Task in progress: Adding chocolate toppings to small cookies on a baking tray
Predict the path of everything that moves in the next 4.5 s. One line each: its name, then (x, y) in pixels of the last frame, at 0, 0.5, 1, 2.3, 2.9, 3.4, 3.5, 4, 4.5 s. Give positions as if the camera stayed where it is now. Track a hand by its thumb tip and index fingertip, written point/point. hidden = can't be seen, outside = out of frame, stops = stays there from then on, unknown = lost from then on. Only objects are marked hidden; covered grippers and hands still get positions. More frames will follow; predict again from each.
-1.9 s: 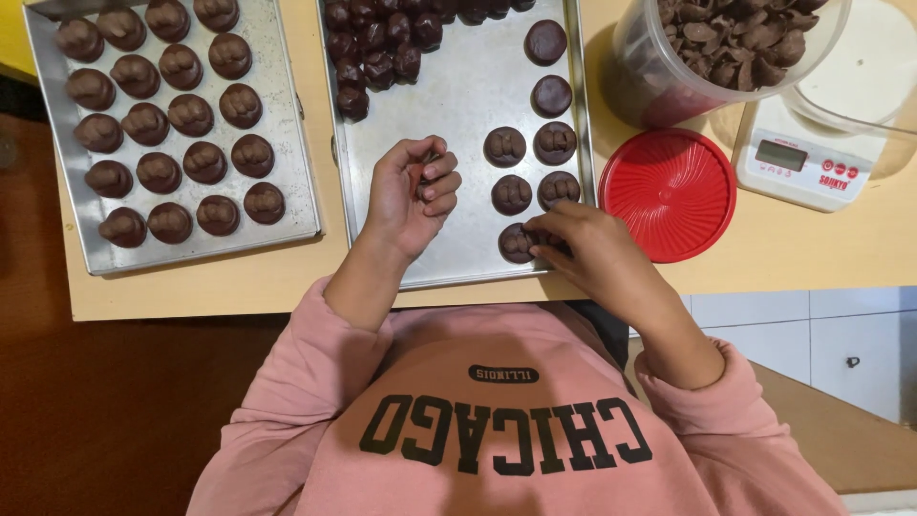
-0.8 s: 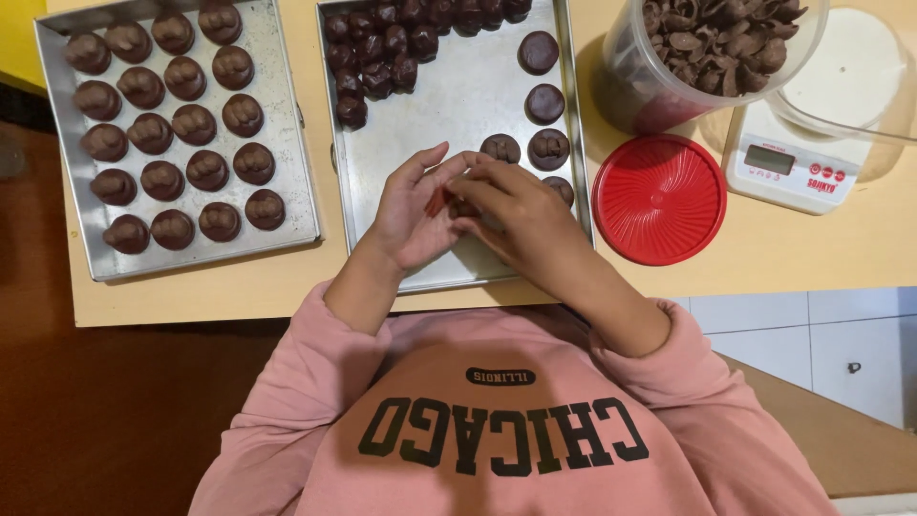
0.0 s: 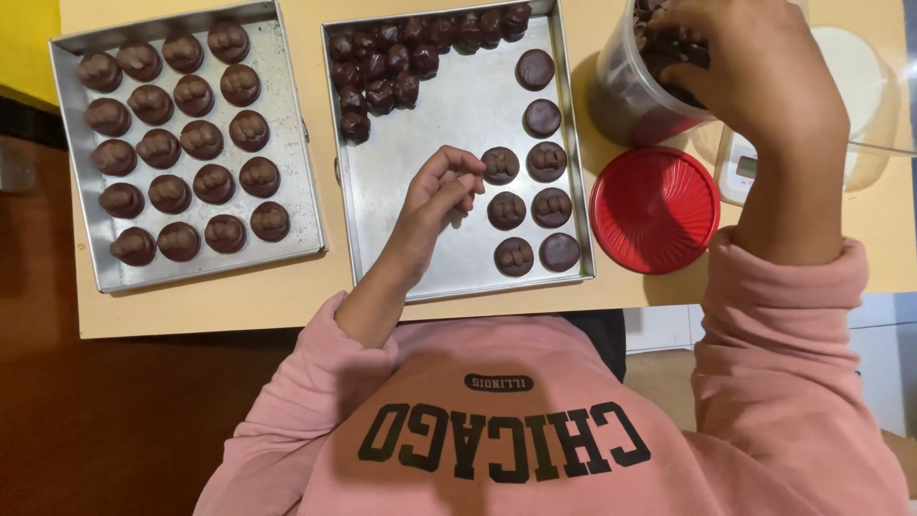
handful of chocolate cereal flakes: hidden hidden hidden (453, 204) (411, 186) (399, 181) (416, 181) hidden hidden
chocolate cereal flake: hidden hidden hidden hidden (466, 182) (459, 179) (464, 152) (485, 165) (549, 248)
left hand: (470, 180)/(479, 173) (474, 180)/(478, 173) (474, 180)/(478, 173) (468, 175)/(490, 196) (416, 152)/(438, 156) (400, 153)/(417, 167) (420, 159)/(440, 166) (459, 171)/(485, 169) (463, 176)/(488, 176)
right hand: (684, 67)/(657, 24) (675, 63)/(676, 31) (699, 30)/(738, 13) (513, 194)/(511, 166) (542, 146)/(534, 137) (471, 181)/(463, 176) (469, 166)/(458, 154) (495, 173)/(484, 157) (555, 263)/(554, 245)

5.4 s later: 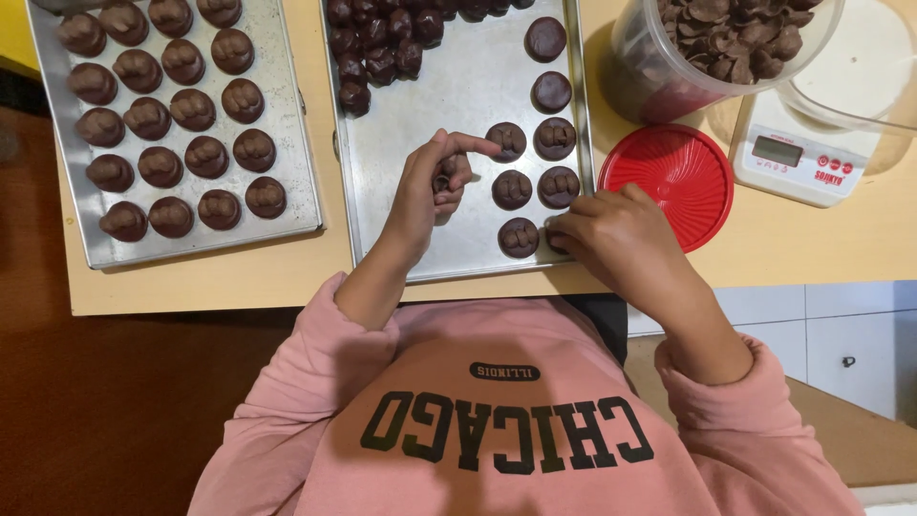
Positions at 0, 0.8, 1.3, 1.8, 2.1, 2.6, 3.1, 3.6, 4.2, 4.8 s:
handful of chocolate cereal flakes: (441, 182) (458, 186) hidden hidden hidden hidden hidden hidden (460, 202) hidden
chocolate cereal flake: hidden hidden (486, 154) (560, 205) (568, 231) (568, 231) (568, 232) (567, 232) hidden hidden
left hand: (447, 133)/(496, 148) (454, 136)/(499, 155) (476, 151)/(487, 158) (472, 150)/(494, 165) (473, 149)/(495, 164) (473, 150)/(494, 164) (473, 151)/(495, 166) (464, 144)/(498, 162) (458, 144)/(508, 158) (478, 147)/(492, 163)
right hand: (558, 235)/(559, 229) (477, 182)/(475, 170) (489, 165)/(488, 146) (558, 216)/(554, 196) (572, 241)/(567, 223) (573, 241)/(569, 223) (573, 242)/(572, 226) (577, 242)/(575, 231) (482, 183)/(474, 187) (496, 157)/(493, 152)

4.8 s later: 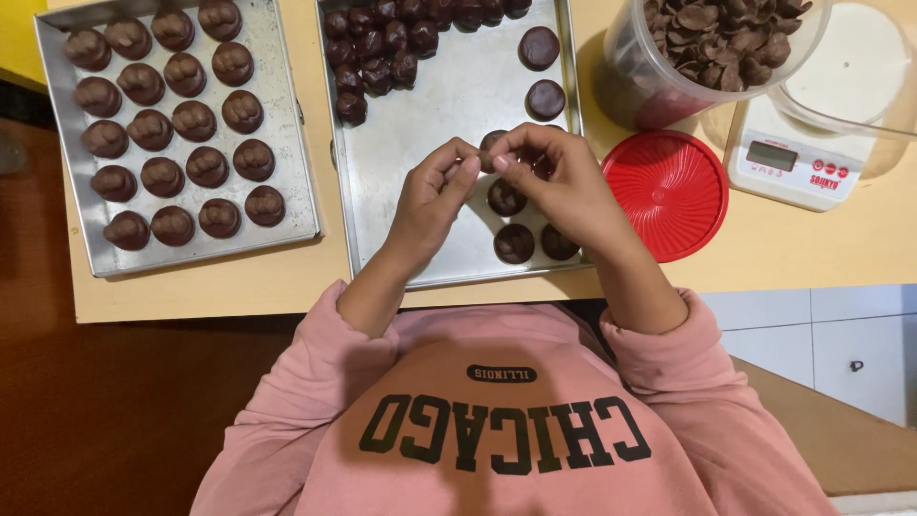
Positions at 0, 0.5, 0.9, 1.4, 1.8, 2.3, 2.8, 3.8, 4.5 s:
chocolate cereal flake: (484, 159) (481, 158) (558, 193) (572, 236) (573, 238) (570, 236) (564, 231) (549, 217) (549, 217)
left hand: (473, 156)/(487, 172) (476, 156)/(481, 167) (470, 154)/(493, 164) (473, 160)/(491, 162) (473, 161)/(490, 162) (469, 160)/(490, 163) (448, 125)/(501, 139) (472, 56)/(505, 71) (483, 56)/(496, 69)
right hand: (491, 166)/(488, 161) (489, 166)/(481, 152) (560, 202)/(560, 187) (578, 244)/(579, 230) (582, 243)/(578, 234) (576, 234)/(575, 223) (467, 193)/(466, 167) (496, 72)/(499, 55) (500, 65)/(489, 45)

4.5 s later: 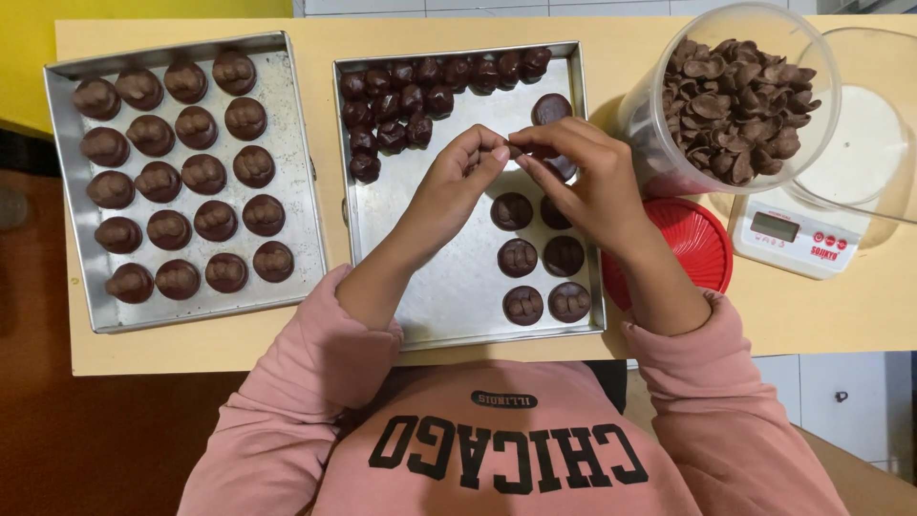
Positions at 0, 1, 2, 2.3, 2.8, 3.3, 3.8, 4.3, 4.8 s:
chocolate cereal flake: (512, 148) (564, 148) (533, 168) (534, 167) (535, 167) (537, 172) stops
left hand: (504, 144)/(516, 153) (441, 122)/(456, 128) (461, 130)/(467, 149) (462, 130)/(468, 148) (461, 131)/(467, 148) (488, 168)/(513, 126) (511, 183)/(535, 154) (525, 185)/(536, 186) (524, 188)/(533, 171)
right hand: (520, 151)/(511, 135) (567, 153)/(567, 144) (540, 177)/(540, 165) (545, 174)/(547, 160) (547, 172)/(542, 158) (496, 189)/(500, 170) (551, 145)/(558, 155) (709, 69)/(717, 49) (751, 53)/(744, 46)

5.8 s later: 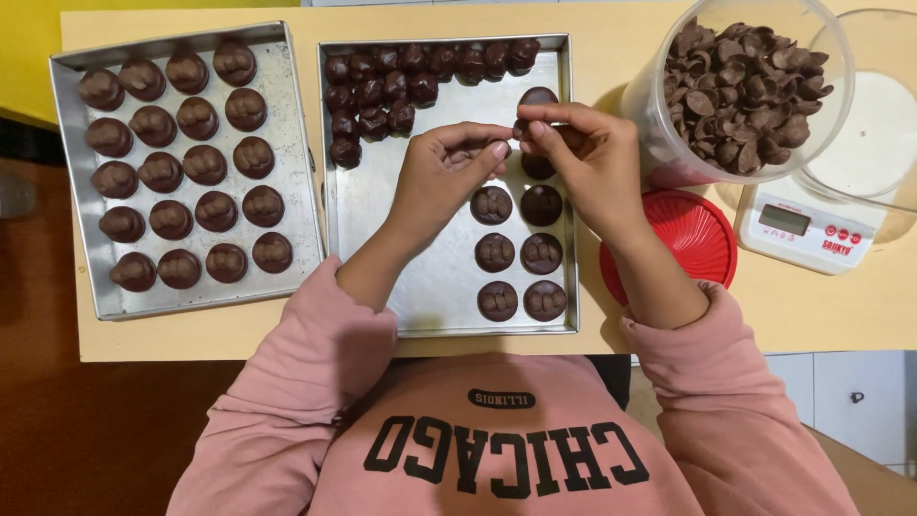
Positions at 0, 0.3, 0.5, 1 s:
chocolate cereal flake: (520, 129) (511, 129) (509, 141) (547, 154)
right hand: (531, 126)/(523, 111) (519, 136)/(515, 122) (515, 148)/(515, 125) (556, 172)/(542, 139)

